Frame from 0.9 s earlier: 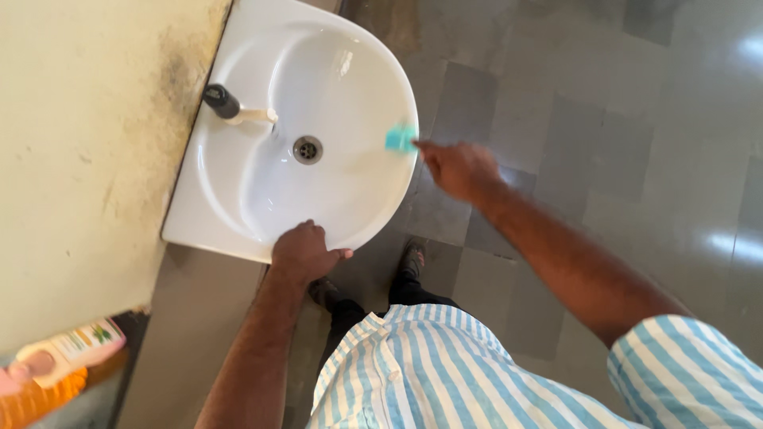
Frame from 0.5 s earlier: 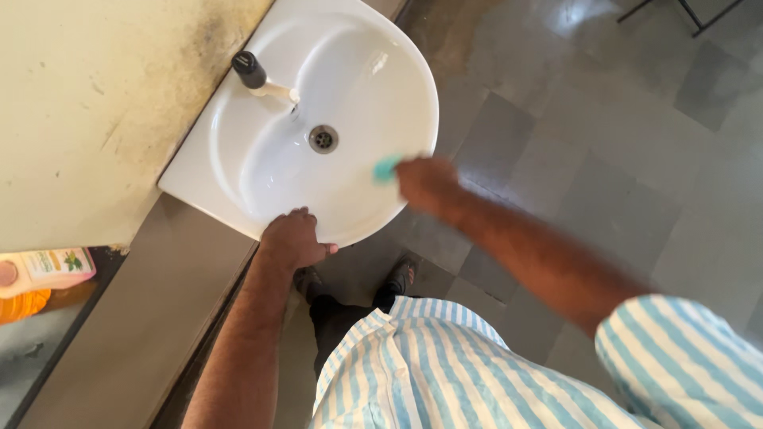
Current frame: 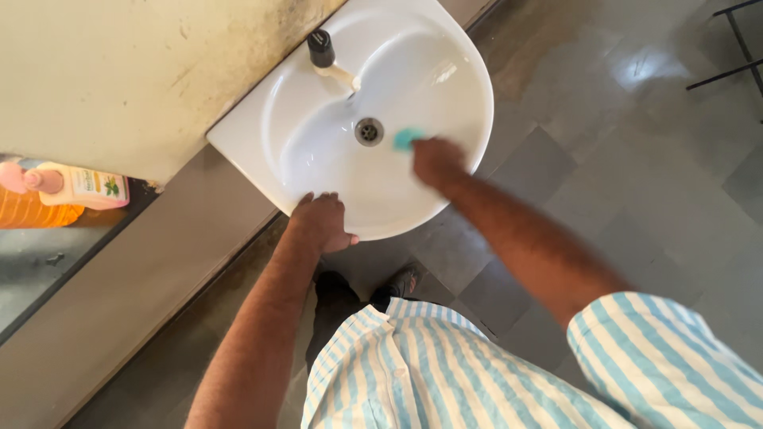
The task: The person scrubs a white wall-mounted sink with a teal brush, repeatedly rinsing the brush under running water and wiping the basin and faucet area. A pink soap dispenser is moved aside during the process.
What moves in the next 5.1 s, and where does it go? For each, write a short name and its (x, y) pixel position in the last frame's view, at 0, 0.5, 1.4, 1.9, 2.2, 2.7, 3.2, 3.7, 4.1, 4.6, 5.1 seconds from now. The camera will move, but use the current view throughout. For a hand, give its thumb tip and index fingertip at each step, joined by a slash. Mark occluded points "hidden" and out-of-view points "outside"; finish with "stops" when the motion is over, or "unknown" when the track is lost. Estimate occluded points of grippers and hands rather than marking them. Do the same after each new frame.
teal scrub brush: (410, 141) (418, 141) (479, 139) (432, 156) (417, 90) (398, 101) (386, 97) (406, 44) outside outside outside
left hand: (357, 239)/(338, 203) (343, 244)/(325, 219) (445, 208)/(412, 197) (449, 209)/(422, 199) (450, 212)/(423, 201) (451, 212)/(422, 201) (451, 215)/(420, 202) (374, 165)/(355, 138) (345, 36)/(327, 23) (344, 37)/(329, 37) (342, 37)/(325, 34)
right hand: (418, 160)/(413, 156) (423, 164)/(417, 156) (511, 135)/(495, 128) (450, 140)/(439, 140) (445, 103)/(422, 97) (422, 104)/(410, 103) (409, 114)/(395, 105) (418, 64)/(414, 52) (391, 21)/(389, 17) (393, 10)/outside (389, 22)/(388, 6)

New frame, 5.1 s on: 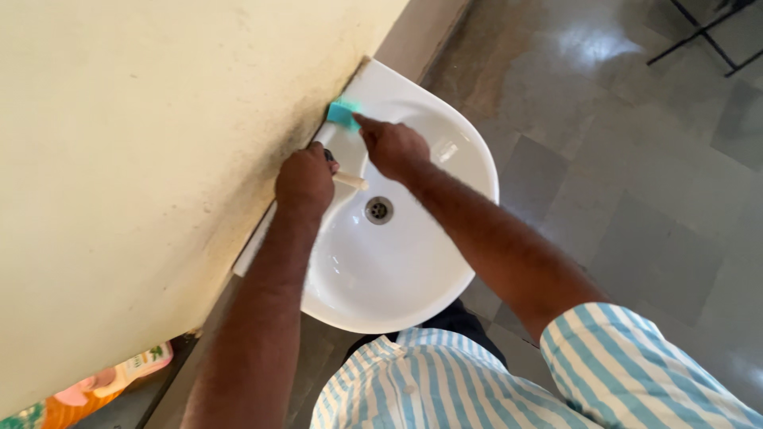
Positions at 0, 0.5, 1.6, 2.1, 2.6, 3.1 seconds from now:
teal scrub brush: (347, 116) (391, 97) (429, 113) (348, 272) (378, 271) (375, 271)
left hand: (336, 161)/(319, 162) (336, 162)/(321, 163) (335, 160)/(321, 161) (334, 155)/(318, 144) (368, 246)/(361, 208) (358, 263)/(357, 248)
right hand: (373, 132)/(366, 115) (401, 118)/(397, 101) (441, 136)/(437, 118) (371, 277)/(366, 270) (395, 282)/(391, 276) (395, 282)/(396, 282)

